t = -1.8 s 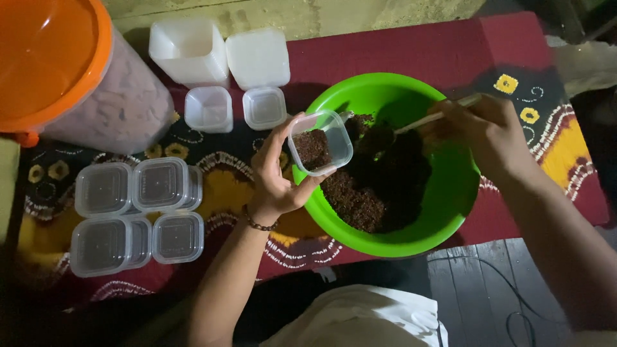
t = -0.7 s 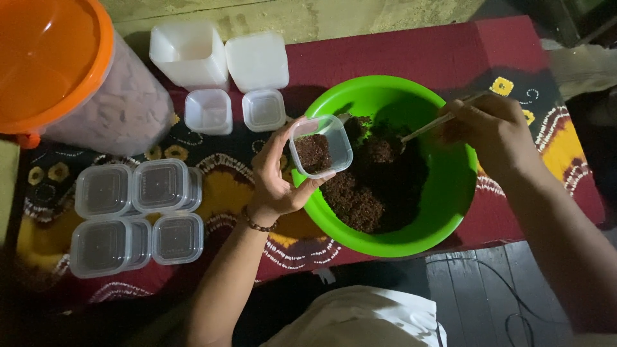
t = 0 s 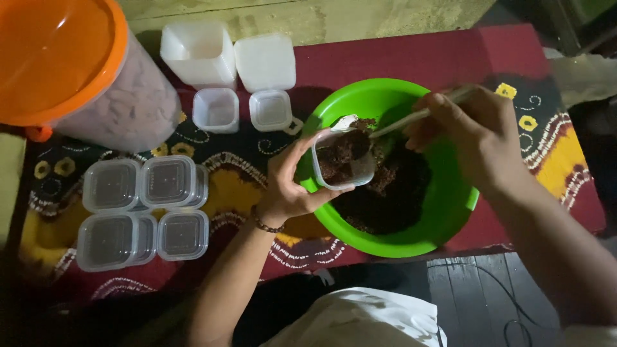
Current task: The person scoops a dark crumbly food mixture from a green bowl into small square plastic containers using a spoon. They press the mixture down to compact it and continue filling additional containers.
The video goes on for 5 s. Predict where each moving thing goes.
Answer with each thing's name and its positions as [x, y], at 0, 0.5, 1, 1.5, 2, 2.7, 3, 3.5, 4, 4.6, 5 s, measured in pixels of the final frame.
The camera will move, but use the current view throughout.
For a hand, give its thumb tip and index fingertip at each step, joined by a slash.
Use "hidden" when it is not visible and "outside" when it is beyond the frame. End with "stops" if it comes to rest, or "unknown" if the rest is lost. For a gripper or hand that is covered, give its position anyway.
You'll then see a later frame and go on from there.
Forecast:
small clear square plastic container: [343, 159] [343, 159] [340, 161] [318, 149] [318, 154] [318, 148] [318, 148] [322, 153] [319, 156] [305, 161] [303, 165]
metal spoon: [397, 125] [380, 146] [397, 139] [367, 144] [363, 162] [351, 173] [340, 174] [350, 166] [353, 171] [350, 154] [356, 147]
left hand: [347, 186]/[325, 135] [347, 187]/[326, 138] [349, 188]/[324, 138] [333, 178]/[289, 134] [340, 175]/[289, 130] [339, 169]/[290, 135] [337, 171]/[288, 131] [342, 173]/[294, 125] [334, 185]/[307, 136] [284, 179]/[313, 134] [271, 174]/[311, 137]
right hand: [430, 101]/[415, 112] [419, 154]/[394, 141] [454, 166]/[446, 125] [397, 137]/[385, 133] [383, 160]/[383, 153] [358, 185]/[364, 181] [343, 181]/[349, 183] [374, 177]/[365, 180] [399, 178]/[396, 177] [385, 141]/[378, 135] [396, 122]/[387, 120]

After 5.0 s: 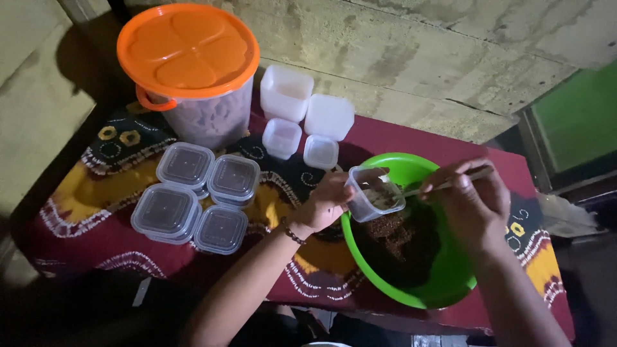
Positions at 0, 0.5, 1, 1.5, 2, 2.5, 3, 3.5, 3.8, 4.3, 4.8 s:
small clear square plastic container: [374, 193] [372, 192] [380, 194] [379, 182] [374, 177] [370, 177] [363, 173] [358, 172] [360, 174] [369, 181] [371, 176]
metal spoon: [420, 191] [422, 181] [423, 183] [425, 170] [415, 164] [410, 162] [403, 160] [396, 160] [400, 163] [410, 175] [425, 149]
green plastic bowl of dark crumbly mixture: [411, 229] [411, 229] [411, 229] [411, 229] [411, 229] [417, 220] [422, 201] [438, 166] [438, 160] stops
left hand: [350, 191]/[383, 175] [353, 191]/[373, 168] [361, 196]/[377, 165] [364, 193]/[376, 156] [358, 189]/[374, 154] [356, 189]/[371, 153] [350, 186]/[365, 151] [343, 181]/[361, 147] [345, 181]/[364, 148] [352, 190]/[373, 158] [355, 182]/[373, 153]
right hand: [458, 181]/[453, 177] [457, 173]/[454, 165] [440, 177]/[441, 172] [449, 172]/[436, 151] [482, 202]/[485, 176] [386, 301]/[418, 259] [382, 255]/[390, 228] [398, 207]/[399, 182] [403, 199]/[402, 175] [431, 189]/[443, 145] [436, 139]/[423, 132]

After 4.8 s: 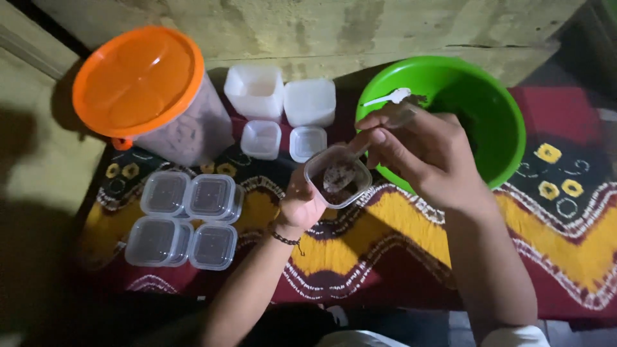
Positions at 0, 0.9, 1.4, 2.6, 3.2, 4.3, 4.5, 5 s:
small clear square plastic container: [337, 177] [385, 101] [386, 105] [388, 97] [386, 121] [385, 108] [387, 104] [389, 93]
metal spoon: [362, 150] [445, 90] [455, 89] [451, 94] [462, 102] [471, 91] [455, 107] [452, 96]
left hand: [314, 191]/[340, 148] [352, 74]/[390, 82] [355, 70]/[399, 73] [356, 65]/[400, 76] [361, 96]/[378, 92] [357, 106]/[362, 76] [359, 69]/[395, 77] [363, 60]/[406, 78]
right hand: [372, 137]/[359, 129] [461, 91]/[461, 74] [481, 90]/[476, 86] [505, 99]/[488, 98] [514, 105]/[496, 107] [520, 92]/[510, 97] [489, 111]/[484, 109] [489, 101]/[479, 100]

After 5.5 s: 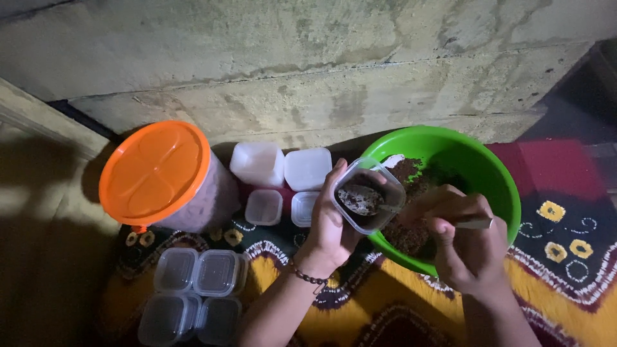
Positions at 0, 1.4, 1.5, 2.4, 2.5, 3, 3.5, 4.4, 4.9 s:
small clear square plastic container: [367, 196] [376, 206] [379, 207] [388, 221] [392, 223] [386, 220] [376, 213] [361, 207] [366, 203]
metal spoon: [410, 214] [427, 201] [437, 201] [441, 209] [440, 210] [436, 211] [416, 203] [420, 220] [413, 225]
left hand: [341, 164]/[380, 183] [349, 167]/[382, 170] [349, 171]/[384, 193] [367, 170]/[382, 167] [379, 169]/[415, 188] [367, 172]/[388, 167] [357, 166]/[386, 173] [336, 167]/[369, 181] [335, 168]/[377, 192]
right hand: [438, 221]/[433, 222] [468, 197]/[464, 195] [480, 195]/[473, 193] [478, 196]/[475, 196] [476, 215]/[469, 204] [490, 203]/[499, 200] [445, 196]/[458, 203] [450, 228]/[451, 220] [434, 243]/[424, 234]

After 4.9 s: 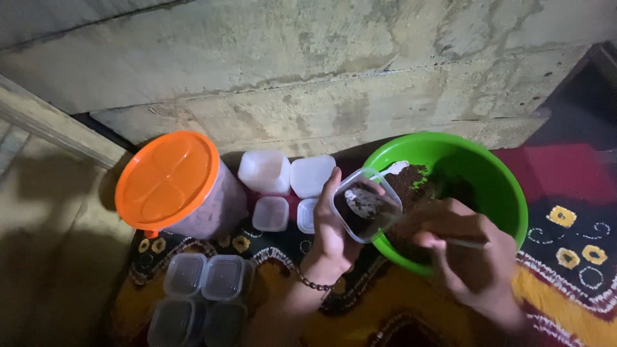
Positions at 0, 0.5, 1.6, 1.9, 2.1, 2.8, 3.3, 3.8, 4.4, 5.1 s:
small clear square plastic container: [366, 205] [369, 198] [391, 196] [394, 201] [391, 207] [390, 201] [387, 197] [386, 196] [385, 191] [372, 198]
metal spoon: [410, 224] [399, 228] [440, 233] [437, 236] [429, 235] [417, 241] [417, 237] [417, 222] [434, 208] [426, 205]
left hand: [336, 171]/[377, 194] [336, 173]/[374, 186] [379, 200]/[371, 166] [402, 241]/[378, 170] [407, 249]/[380, 179] [413, 225]/[361, 183] [411, 217]/[361, 178] [405, 223]/[357, 189] [389, 223]/[376, 166] [367, 232]/[373, 160]
right hand: [430, 239]/[421, 233] [408, 235]/[411, 242] [471, 258]/[445, 244] [463, 257]/[464, 243] [454, 253]/[451, 249] [424, 243]/[408, 247] [420, 247]/[417, 242] [432, 225]/[431, 239] [458, 214]/[460, 211] [460, 210]/[460, 208]

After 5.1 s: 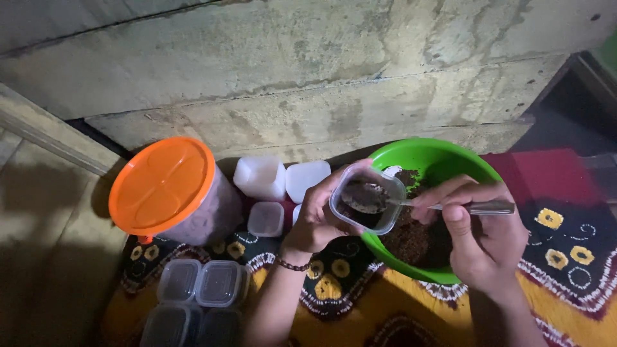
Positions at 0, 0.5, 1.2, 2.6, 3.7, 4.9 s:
small clear square plastic container: [367, 200] [360, 202] [359, 210] [365, 205] [377, 181] [345, 215]
metal spoon: [419, 204] [415, 213] [408, 214] [421, 212] [482, 168] [419, 190]
left hand: [363, 232]/[368, 163] [330, 222]/[374, 180] [331, 218]/[368, 190] [336, 213]/[379, 184] [380, 206]/[364, 160] [353, 233]/[328, 198]
right hand: [453, 208]/[452, 207] [440, 218]/[445, 218] [426, 216]/[406, 218] [453, 210]/[450, 209] [529, 148]/[525, 153] [426, 182]/[423, 173]

